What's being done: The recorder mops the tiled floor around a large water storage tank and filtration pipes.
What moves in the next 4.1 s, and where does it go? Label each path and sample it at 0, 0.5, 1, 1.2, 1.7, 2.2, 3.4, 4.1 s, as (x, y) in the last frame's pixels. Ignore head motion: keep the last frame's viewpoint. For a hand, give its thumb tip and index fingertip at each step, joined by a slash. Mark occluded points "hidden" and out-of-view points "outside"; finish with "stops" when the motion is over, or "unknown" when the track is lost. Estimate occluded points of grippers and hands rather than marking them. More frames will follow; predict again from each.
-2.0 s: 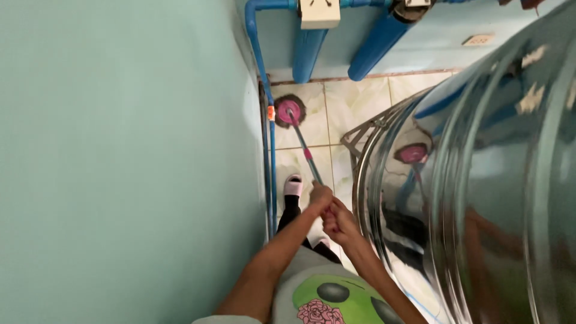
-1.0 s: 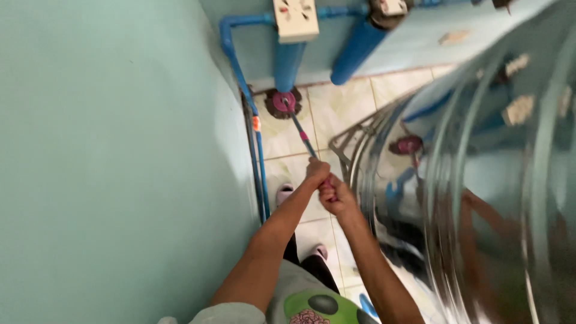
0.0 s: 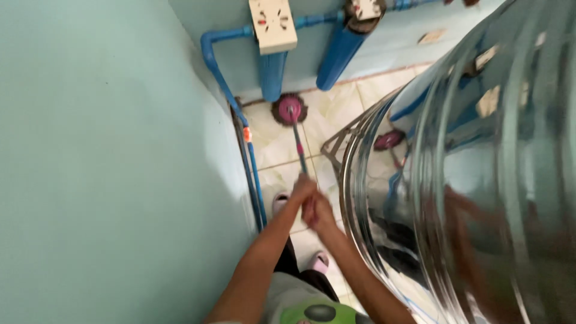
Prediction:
pink spin mop: (300, 148) (312, 162) (319, 130) (306, 136) (270, 158) (327, 127) (275, 158) (281, 158)
left hand: (314, 179)/(307, 177) (321, 199)/(312, 192) (334, 160)/(324, 158) (318, 173)/(314, 172) (293, 191)/(288, 190) (334, 162)/(331, 161) (295, 187)/(293, 188) (299, 186)/(298, 190)
right hand: (314, 190)/(313, 193) (323, 213)/(318, 217) (336, 173)/(334, 174) (309, 196)/(315, 182) (294, 219)/(297, 200) (328, 175)/(330, 176) (292, 212)/(294, 196) (288, 199)/(287, 200)

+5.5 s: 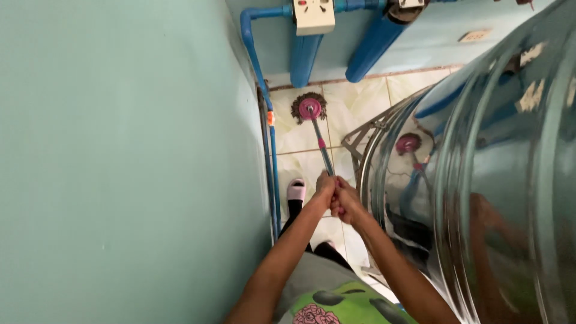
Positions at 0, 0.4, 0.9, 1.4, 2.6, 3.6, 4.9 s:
pink spin mop: (321, 144) (309, 149) (306, 129) (312, 147) (310, 154) (327, 144) (339, 155)
left hand: (336, 177)/(335, 177) (329, 190)/(320, 176) (318, 154)/(322, 161) (330, 184)/(316, 172) (320, 202)/(309, 183) (329, 189)/(319, 171) (337, 197)/(330, 175)
right hand: (337, 182)/(332, 174) (333, 195)/(330, 186) (323, 169)/(322, 163) (331, 192)/(328, 186) (319, 210)/(319, 202) (326, 193)/(325, 189) (336, 206)/(326, 214)

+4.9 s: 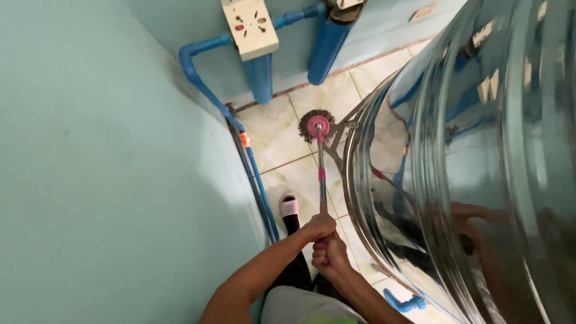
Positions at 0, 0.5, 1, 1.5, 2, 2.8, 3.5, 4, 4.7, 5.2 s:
pink spin mop: (321, 174) (327, 123) (297, 142) (283, 171) (308, 190) (304, 196) (280, 154) (295, 170) (303, 164) (313, 171)
left hand: (331, 215)/(319, 194) (334, 165)/(328, 152) (311, 187)/(299, 176) (305, 203)/(306, 202) (343, 206)/(349, 212) (336, 219)/(324, 214) (307, 179)/(292, 172) (326, 203)/(309, 193) (328, 197)/(312, 185) (332, 208)/(313, 194)
right hand: (331, 227)/(323, 239) (330, 167)/(327, 175) (301, 213)/(303, 203) (303, 233)/(302, 223) (350, 224)/(345, 225) (342, 236)/(337, 231) (307, 189)/(305, 183) (323, 213)/(321, 205) (325, 204)/(324, 198) (330, 222)/(328, 216)

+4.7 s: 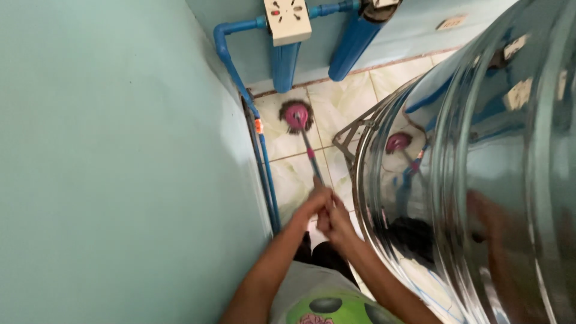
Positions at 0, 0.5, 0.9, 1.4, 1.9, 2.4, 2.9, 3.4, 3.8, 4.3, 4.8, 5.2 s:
pink spin mop: (311, 154) (320, 163) (317, 140) (340, 141) (348, 106) (310, 127) (292, 153) (306, 197) (305, 205) (286, 175) (288, 181) (311, 224)
left hand: (330, 190)/(315, 176) (333, 201)/(316, 186) (325, 181)/(310, 164) (346, 179)/(332, 164) (358, 145)/(355, 149) (317, 162)/(316, 156) (309, 183)/(297, 176) (332, 216)/(332, 216) (336, 233)/(333, 232) (313, 203)/(310, 200) (323, 221)/(304, 209) (350, 265)/(329, 251)
right hand: (328, 196)/(327, 190) (332, 213)/(330, 207) (323, 186)/(322, 181) (344, 184)/(340, 183) (353, 147)/(352, 145) (311, 182)/(322, 163) (307, 212)/(312, 190) (339, 240)/(344, 246) (339, 254)/(332, 241) (315, 215)/(310, 205) (328, 232)/(322, 222) (359, 287)/(352, 271)

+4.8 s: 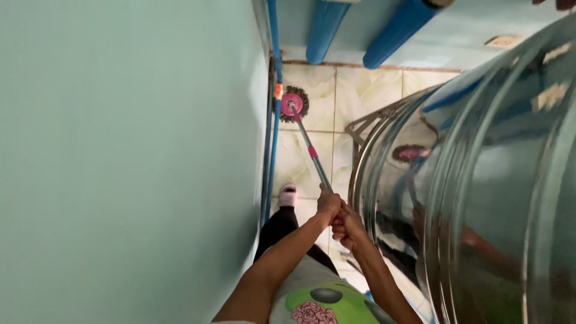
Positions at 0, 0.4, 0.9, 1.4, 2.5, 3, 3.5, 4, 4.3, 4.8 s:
pink spin mop: (312, 152) (323, 199) (333, 204) (333, 133) (331, 189) (334, 199) (347, 203) (342, 204) (338, 204) (335, 195)
left hand: (336, 198)/(319, 184) (350, 247)/(331, 229) (350, 248)/(336, 233) (337, 168)/(327, 158) (336, 239)/(330, 228) (334, 236)/(326, 224) (332, 242)/(326, 229) (324, 242)/(321, 229) (317, 240)/(315, 228) (311, 240)/(309, 223)
right hand: (339, 209)/(335, 199) (355, 267)/(351, 251) (351, 267)/(349, 260) (333, 174)/(332, 175) (329, 245)/(328, 255) (329, 245)/(327, 254) (328, 239)/(327, 252) (328, 244)/(325, 254) (317, 243)/(306, 246) (313, 229)/(309, 242)

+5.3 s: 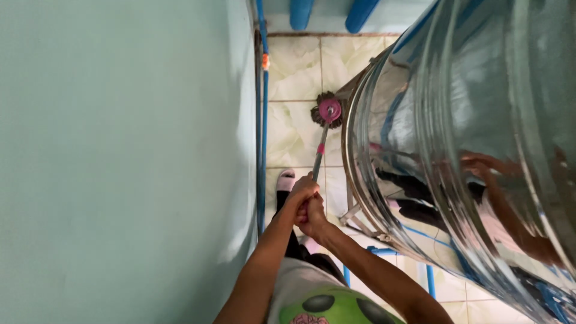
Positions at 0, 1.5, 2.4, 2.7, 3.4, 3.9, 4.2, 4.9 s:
pink spin mop: (320, 148) (300, 129) (288, 108) (283, 74) (305, 102) (320, 113) (333, 77) (332, 107)
left hand: (316, 190)/(311, 175) (316, 165)/(316, 164) (310, 141)/(303, 142) (300, 111)/(289, 107) (322, 149)/(306, 140) (328, 173)/(322, 165) (341, 147)/(323, 132) (333, 159)/(323, 141)
right hand: (309, 189)/(308, 202) (320, 181)/(314, 167) (310, 148)/(311, 145) (294, 117)/(293, 110) (322, 155)/(320, 148) (326, 171)/(324, 165) (335, 125)/(333, 120) (334, 158)/(333, 158)

